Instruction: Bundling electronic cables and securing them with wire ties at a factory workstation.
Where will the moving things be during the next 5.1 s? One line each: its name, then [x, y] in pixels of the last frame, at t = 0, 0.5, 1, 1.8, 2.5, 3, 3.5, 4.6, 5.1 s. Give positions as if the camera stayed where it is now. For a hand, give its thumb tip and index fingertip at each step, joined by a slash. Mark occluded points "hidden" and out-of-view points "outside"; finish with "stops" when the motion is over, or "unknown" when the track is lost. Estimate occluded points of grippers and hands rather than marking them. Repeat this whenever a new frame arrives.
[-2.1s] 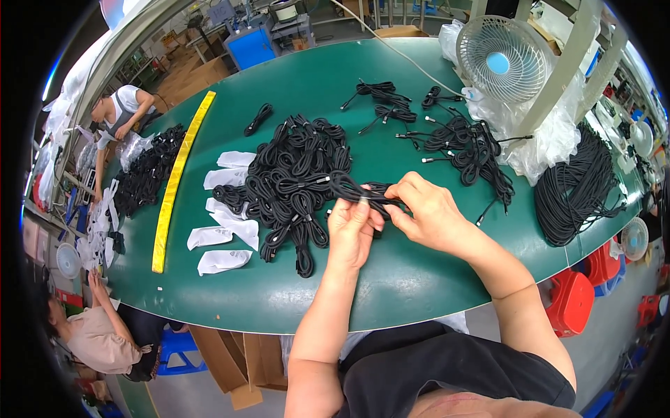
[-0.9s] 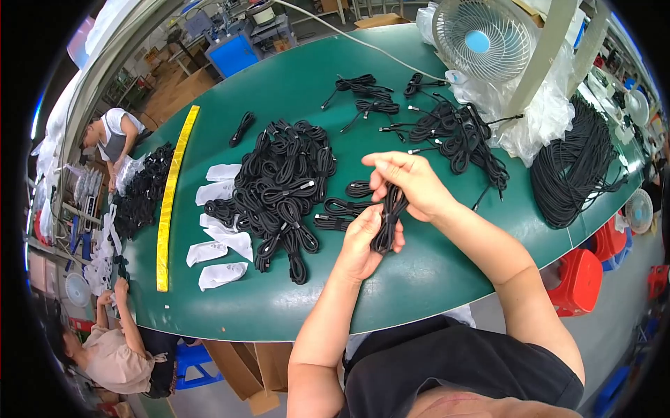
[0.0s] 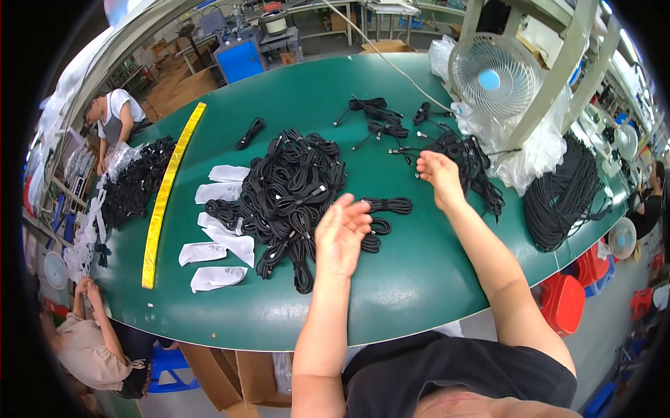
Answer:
coiled black cable: [431, 149] [392, 132] [385, 208] [355, 204] [370, 207] [384, 208] [382, 208] [391, 204] [372, 202]
right hand: [427, 157]/[420, 155] [395, 145]/[402, 134] [410, 202]/[387, 186] [387, 226]/[389, 222] [389, 224]/[394, 221] [393, 221]/[400, 224] [389, 219]/[392, 223] [400, 185]/[392, 175] [392, 213]/[383, 197]

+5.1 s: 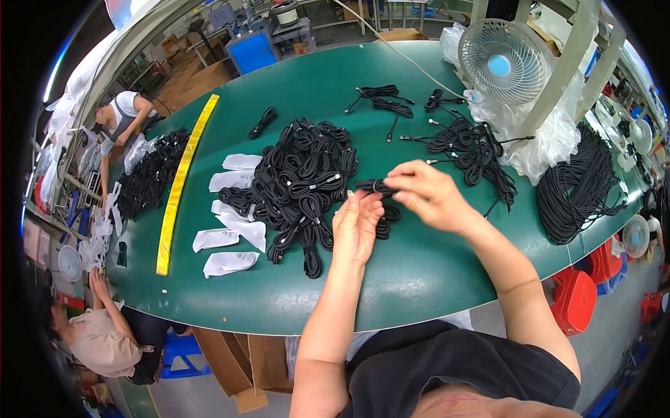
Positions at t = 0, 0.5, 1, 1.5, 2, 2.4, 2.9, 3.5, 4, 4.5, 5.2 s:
coiled black cable: [378, 188] [368, 195] [374, 197] [377, 197] [394, 201] [383, 218] [394, 233] [403, 237] hidden hidden hidden
coiled black cable: hidden hidden hidden hidden hidden hidden [478, 167] [478, 167] [476, 153] [408, 191] [377, 205]
left hand: [353, 193]/[364, 186] [365, 197]/[373, 191] [375, 201]/[380, 194] [371, 199]/[382, 188] [390, 207]/[395, 193] [365, 200]/[382, 203] [367, 204]/[395, 209] [388, 216]/[405, 229] [347, 211]/[331, 170] [406, 222]/[393, 197] [377, 210]/[379, 193]
right hand: [399, 200]/[390, 183] [397, 210]/[395, 201] [395, 213]/[400, 207] [393, 212]/[397, 202] [406, 171]/[392, 168] [397, 189]/[387, 188] [398, 196]/[387, 187] [396, 192]/[392, 173] [465, 157]/[469, 148] [431, 184]/[426, 180] [410, 215]/[413, 207]

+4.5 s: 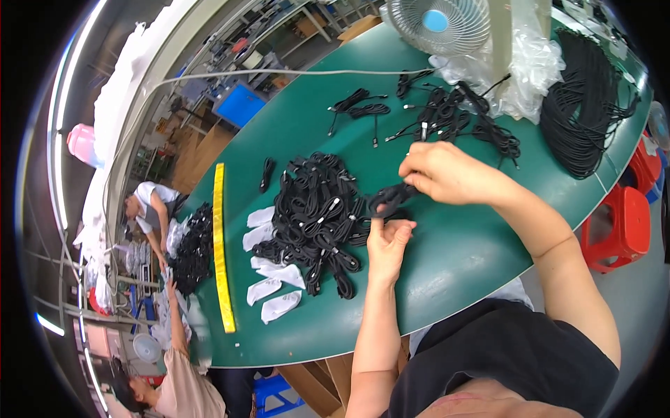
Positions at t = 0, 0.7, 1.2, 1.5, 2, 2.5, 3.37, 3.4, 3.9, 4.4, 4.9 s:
coiled black cable: [392, 199] [370, 221] [367, 219] [369, 218] [370, 220] [390, 220] [378, 202] [373, 202] [360, 219] [365, 217] [369, 214]
left hand: [409, 224]/[393, 202] [375, 224]/[374, 205] [366, 225]/[367, 205] [369, 228]/[378, 202] [364, 225]/[374, 200] [375, 223]/[394, 214] [367, 221]/[377, 208] [359, 219]/[374, 206] [365, 224]/[364, 207] [365, 222]/[370, 204] [372, 221]/[375, 201]
right hand: [414, 181]/[410, 177] [409, 216]/[408, 208] [413, 218]/[407, 208] [404, 227]/[400, 216] [395, 230]/[390, 220] [385, 211]/[373, 183] [388, 197]/[374, 178] [388, 199]/[374, 179] [389, 223]/[388, 214] [393, 221]/[397, 212] [390, 226]/[392, 216]

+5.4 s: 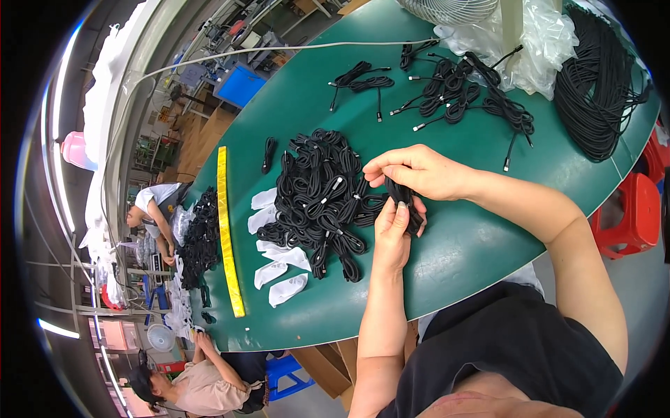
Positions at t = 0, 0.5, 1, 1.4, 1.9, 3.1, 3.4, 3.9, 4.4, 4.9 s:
coiled black cable: [403, 204] [403, 202] [411, 203] [425, 205] hidden hidden hidden hidden hidden hidden
coiled black cable: [372, 84] [372, 84] [372, 84] [372, 84] [372, 84] [400, 178] [383, 184] [376, 189] stops
coiled black cable: [353, 74] [353, 74] [353, 74] [353, 74] [353, 74] [383, 124] stops
left hand: [402, 206]/[415, 193] [424, 209]/[418, 200] [424, 218]/[426, 193] [443, 216]/[443, 206] [398, 197]/[401, 182] [378, 194]/[396, 175] [395, 194]/[391, 181] [372, 193]/[372, 173] [374, 196]/[379, 176] [370, 193]/[374, 177]
right hand: [382, 171]/[368, 168] [405, 183]/[381, 173] [395, 172]/[377, 172] [388, 170]/[376, 170] [402, 132]/[400, 126] [414, 165]/[382, 164] [406, 183]/[386, 164] [405, 198]/[411, 194] [406, 198]/[410, 192] [407, 206]/[412, 198]

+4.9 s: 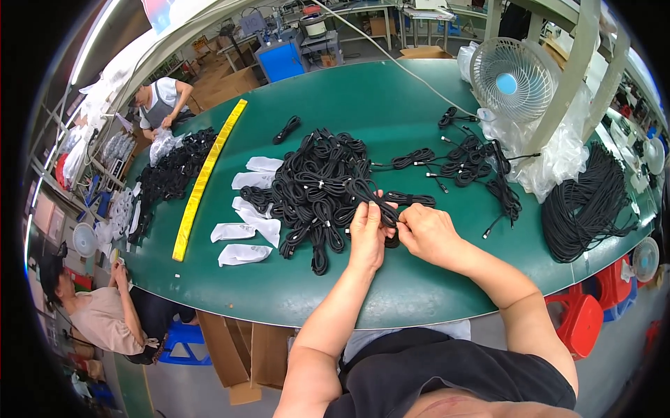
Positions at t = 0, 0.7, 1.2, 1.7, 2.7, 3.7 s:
coiled black cable: [374, 203] [414, 236] [420, 221] [402, 221] [383, 204] [394, 205]
left hand: [375, 203]/[382, 193] [405, 226]/[425, 224] [408, 225]/[414, 214] [410, 225]/[409, 203] [389, 211]/[392, 201] [355, 201]/[378, 200]
right hand: [402, 227]/[408, 223] [411, 224]/[409, 197] [423, 181]/[436, 195] [412, 184]/[402, 210] [408, 219]/[409, 206] [415, 186]/[411, 193]

